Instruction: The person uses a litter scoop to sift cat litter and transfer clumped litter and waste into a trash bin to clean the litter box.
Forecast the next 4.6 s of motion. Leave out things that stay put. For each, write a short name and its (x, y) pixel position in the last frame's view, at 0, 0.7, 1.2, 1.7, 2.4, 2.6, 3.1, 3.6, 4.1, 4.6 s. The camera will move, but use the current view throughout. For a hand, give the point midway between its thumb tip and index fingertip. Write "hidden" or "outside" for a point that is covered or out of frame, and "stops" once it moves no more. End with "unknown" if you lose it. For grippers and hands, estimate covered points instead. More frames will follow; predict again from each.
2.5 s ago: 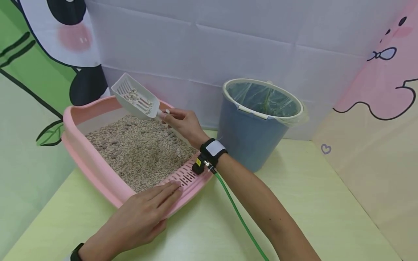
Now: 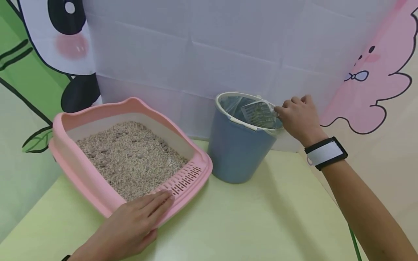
white slotted litter scoop: (259, 114) (255, 96) (185, 113) (167, 137) (170, 143) (170, 145) (166, 152) (151, 160) (132, 171) (125, 171)
right hand: (272, 112) (269, 99) (202, 112) (175, 128) (155, 133) (162, 129) (165, 141) (152, 149) (134, 161) (137, 158)

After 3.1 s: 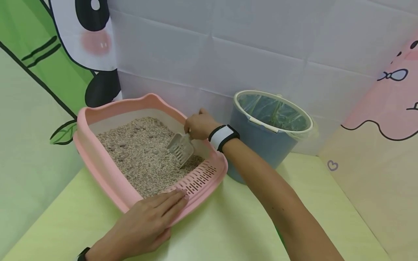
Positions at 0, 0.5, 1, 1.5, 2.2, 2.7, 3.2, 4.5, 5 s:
white slotted litter scoop: (181, 149) (166, 157) (148, 166) (141, 166) (164, 137) (163, 134) (160, 126) (172, 144) (171, 136)
right hand: (181, 138) (168, 145) (150, 157) (153, 154) (181, 138) (180, 137) (177, 132) (182, 136) (185, 131)

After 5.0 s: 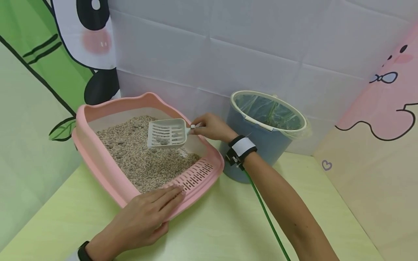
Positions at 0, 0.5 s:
white slotted litter scoop: (168, 133) (176, 102)
right hand: (183, 130) (197, 103)

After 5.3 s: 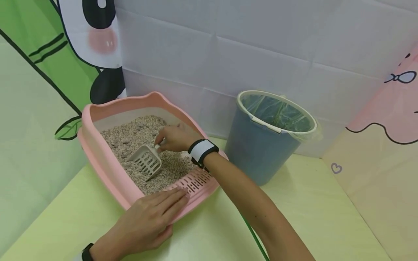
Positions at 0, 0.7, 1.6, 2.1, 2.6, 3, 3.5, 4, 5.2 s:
white slotted litter scoop: (146, 161) (146, 174) (159, 140) (154, 123) (141, 109) (145, 109) (171, 143) (177, 143) (277, 96)
right hand: (149, 150) (154, 165) (179, 149) (171, 141) (157, 133) (161, 134) (186, 145) (194, 148) (289, 112)

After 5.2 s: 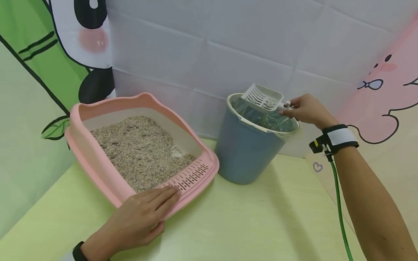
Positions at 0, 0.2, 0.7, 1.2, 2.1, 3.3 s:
white slotted litter scoop: (264, 99) (272, 112) (274, 116) (245, 103) (157, 173) (148, 177)
left hand: (166, 205) (166, 206) (166, 206) (166, 207) (119, 189) (87, 154)
right hand: (274, 114) (286, 119) (291, 118) (262, 117) (167, 180) (133, 210)

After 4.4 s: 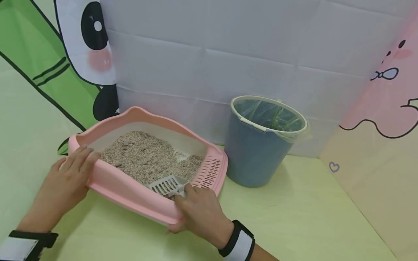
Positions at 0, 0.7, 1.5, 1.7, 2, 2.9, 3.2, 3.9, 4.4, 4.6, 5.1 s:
white slotted litter scoop: (167, 186) (162, 188) (174, 180) (175, 181) (176, 182) (180, 178) (170, 178) (159, 173) (159, 174) (158, 172) (129, 165)
pink litter box: (149, 165) (144, 165) (138, 162) (136, 162) (131, 163) (129, 161) stops
left hand: (87, 169) (84, 168) (93, 175) (96, 178) (114, 183) (119, 194) (123, 195) (150, 201) (169, 210) (169, 209) (171, 204)
right hand: (168, 219) (161, 215) (182, 203) (181, 201) (186, 190) (189, 175) (176, 179) (164, 177) (164, 178) (162, 177) (136, 170)

